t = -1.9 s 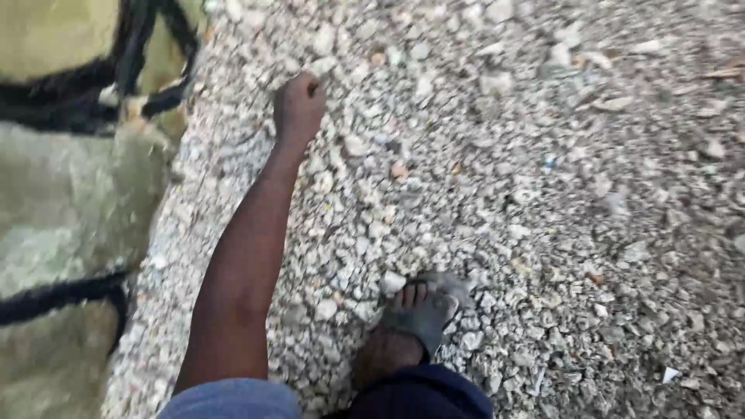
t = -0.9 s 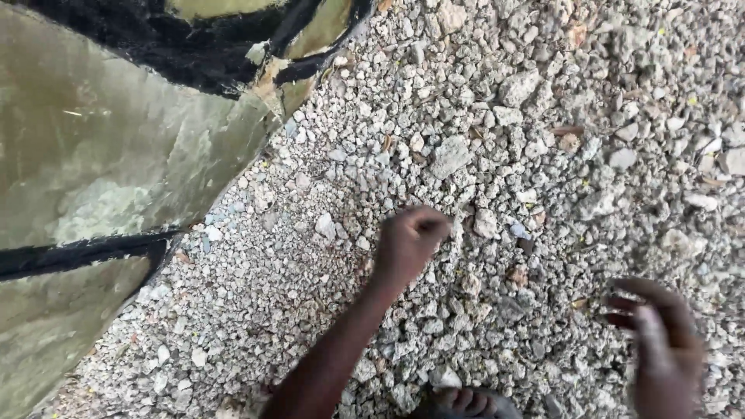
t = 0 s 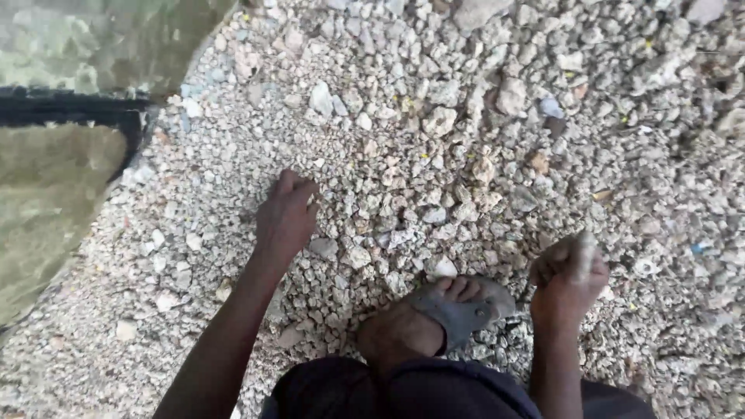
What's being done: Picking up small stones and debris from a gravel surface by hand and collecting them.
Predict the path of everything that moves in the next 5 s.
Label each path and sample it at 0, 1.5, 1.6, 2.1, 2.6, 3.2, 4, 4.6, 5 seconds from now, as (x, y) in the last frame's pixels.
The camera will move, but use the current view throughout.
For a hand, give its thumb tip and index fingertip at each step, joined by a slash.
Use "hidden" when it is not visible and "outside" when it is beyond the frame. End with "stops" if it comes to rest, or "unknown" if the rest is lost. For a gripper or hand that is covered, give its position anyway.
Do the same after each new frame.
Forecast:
left hand: (318, 208)/(315, 196) (620, 141)/(621, 134) (600, 120)/(600, 107) outside outside/(639, 1) (560, 58)/(562, 56) (540, 25)/(536, 25) (553, 226)/(539, 230) (386, 7)/(375, 12)
right hand: (588, 238)/(561, 271) (698, 193)/(663, 191) (698, 205)/(660, 200) (629, 240)/(595, 250) (613, 236)/(588, 242) (634, 197)/(609, 221) (596, 219)/(572, 248) (592, 200)/(560, 227) (556, 208)/(538, 237)

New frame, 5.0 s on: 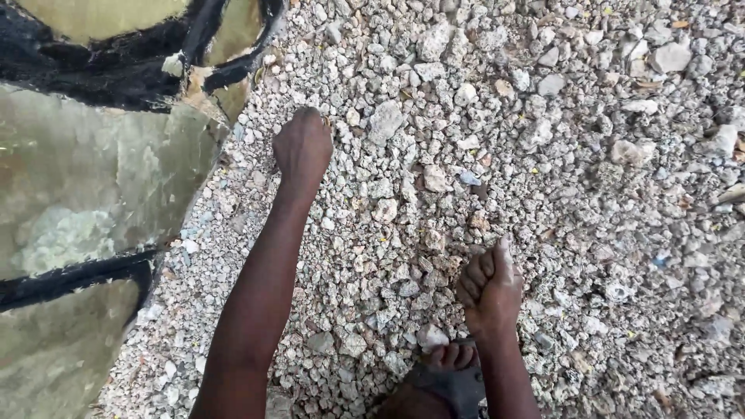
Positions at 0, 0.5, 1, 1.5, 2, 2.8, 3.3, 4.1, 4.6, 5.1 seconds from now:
left hand: (325, 128)/(318, 133) (351, 82)/(351, 88) (282, 68)/(283, 71) (270, 90)/(265, 69) (276, 81)/(268, 83) (408, 223)/(413, 225) (369, 155)/(372, 145) (496, 287)/(503, 283) (477, 217)/(480, 212) (488, 220)/(483, 226)
right hand: (502, 246)/(493, 275) (531, 268)/(523, 303) (570, 289)/(562, 326) (558, 287)/(548, 323) (557, 288)/(550, 323) (500, 247)/(478, 275) (491, 225)/(482, 250) (528, 245)/(504, 260) (669, 304)/(630, 322) (635, 297)/(604, 317)

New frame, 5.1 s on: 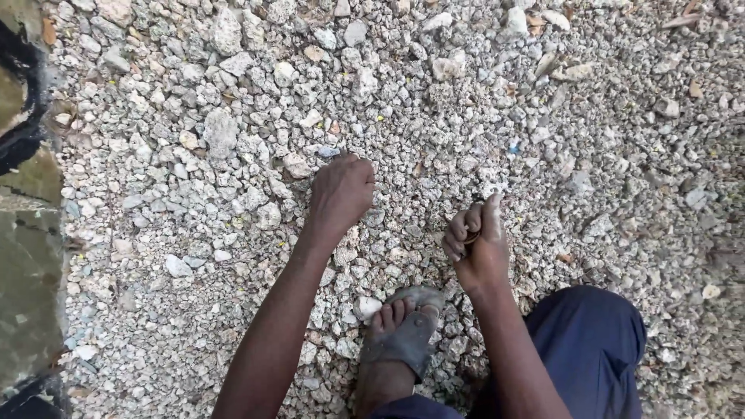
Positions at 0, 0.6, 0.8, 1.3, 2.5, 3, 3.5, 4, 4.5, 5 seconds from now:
bunch of dry leaves and twigs: (470, 237) hidden hidden hidden hidden hidden hidden hidden hidden (686, 5)
left hand: (366, 185)/(365, 191) (444, 194)/(447, 191) (423, 170)/(421, 165) (398, 168)/(398, 166) (498, 188)/(504, 185) (544, 27)/(548, 31) (563, 25)/(569, 16) (556, 72)/(556, 50) (563, 44)/(555, 45) outside/(601, 9)
right hand: (497, 198)/(479, 228) (539, 192)/(524, 216) (557, 182)/(545, 205) (597, 182)/(582, 198) (519, 154)/(501, 167) unknown

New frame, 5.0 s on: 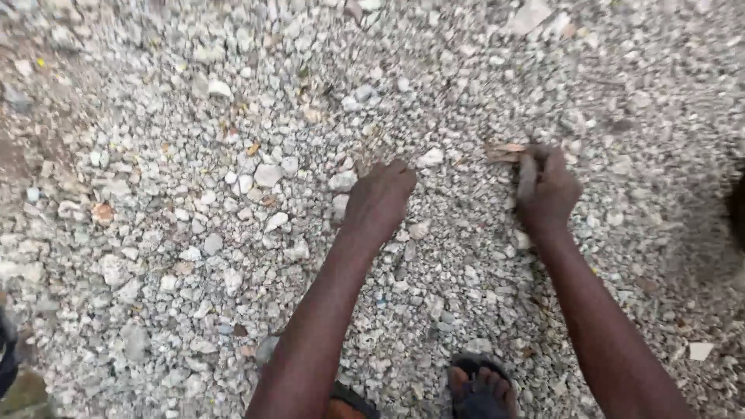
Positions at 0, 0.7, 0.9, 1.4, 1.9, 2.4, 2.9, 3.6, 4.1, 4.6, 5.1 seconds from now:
bunch of dry leaves and twigs: (510, 152) (456, 223) (485, 237) (564, 269) (586, 306) (569, 248) (569, 295) (572, 301) (587, 318) (601, 335) (593, 337)
left hand: (403, 188)/(407, 194) (261, 203)/(272, 201) (276, 203)/(272, 200) (484, 182)/(486, 182) (532, 150)/(535, 163) (574, 233)/(592, 229) (531, 159)/(552, 155) (547, 169)/(545, 166) (536, 162)/(535, 167) (609, 185)/(610, 192) (594, 193)/(602, 198)
right hand: (523, 158)/(527, 158) (447, 183)/(467, 201) (476, 196)/(473, 181) (581, 218)/(562, 224) (603, 257)/(599, 256) (590, 207)/(567, 204) (622, 253)/(594, 271) (603, 257)/(591, 252) (551, 228)/(553, 222) (617, 311)/(606, 333) (651, 298)/(655, 289)

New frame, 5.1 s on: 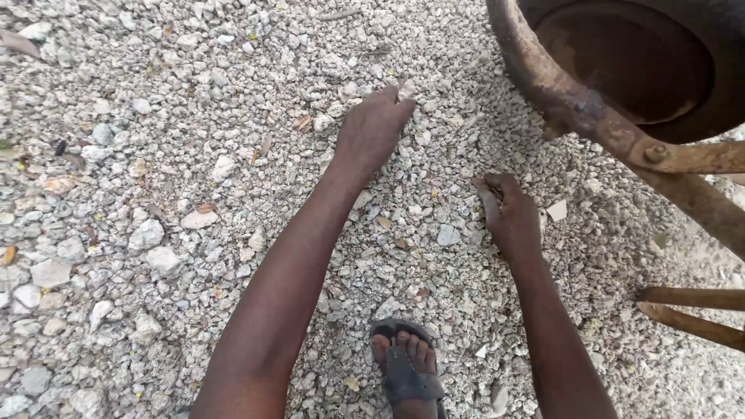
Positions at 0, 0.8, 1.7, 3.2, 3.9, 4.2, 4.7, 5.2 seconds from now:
bunch of dry leaves and twigs: (447, 254) (441, 264) (476, 255) hidden (471, 351) (471, 362) (517, 359) hidden
left hand: (393, 118)/(404, 120) (394, 235)/(393, 237) (384, 260)/(382, 264) (402, 263)/(399, 262) (422, 312)/(421, 314) (419, 320)/(419, 306) (410, 268)/(414, 272) (399, 256)/(407, 264)
right hand: (478, 191)/(480, 181) (433, 236)/(443, 249) (486, 226)/(478, 251) (432, 301)/(423, 282) (465, 326)/(458, 328) (466, 331)/(465, 352) (525, 335)/(513, 333) (558, 347)/(556, 336)

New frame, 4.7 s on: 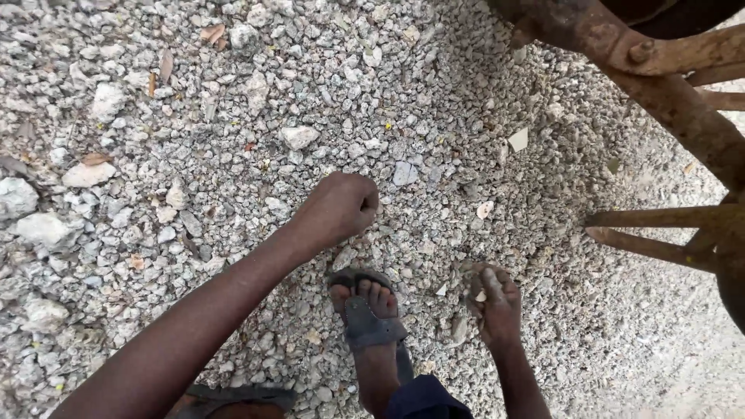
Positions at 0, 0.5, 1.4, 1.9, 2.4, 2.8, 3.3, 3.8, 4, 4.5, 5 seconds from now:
bunch of dry leaves and twigs: (480, 296) hidden hidden hidden hidden hidden hidden (500, 285) (446, 273) (339, 257) (287, 217)
left hand: (367, 212)/(372, 217) (353, 200)/(363, 208) (345, 188)/(351, 193) (343, 187)/(348, 188) (342, 187)/(347, 188) (332, 183)/(335, 185) (366, 245)/(381, 236) (387, 243)/(383, 258) (344, 215)/(334, 254) (181, 249)/(180, 262) (166, 251)/(181, 250)
right hand: (487, 271)/(475, 271) (517, 280)/(515, 269) (500, 281)/(500, 280) (503, 280)/(501, 278) (504, 279)/(501, 278) (503, 285)/(496, 278) (480, 307)/(474, 307) (515, 247)/(499, 269) (461, 231)/(450, 261) (332, 204)/(338, 239) (251, 167)/(244, 187)

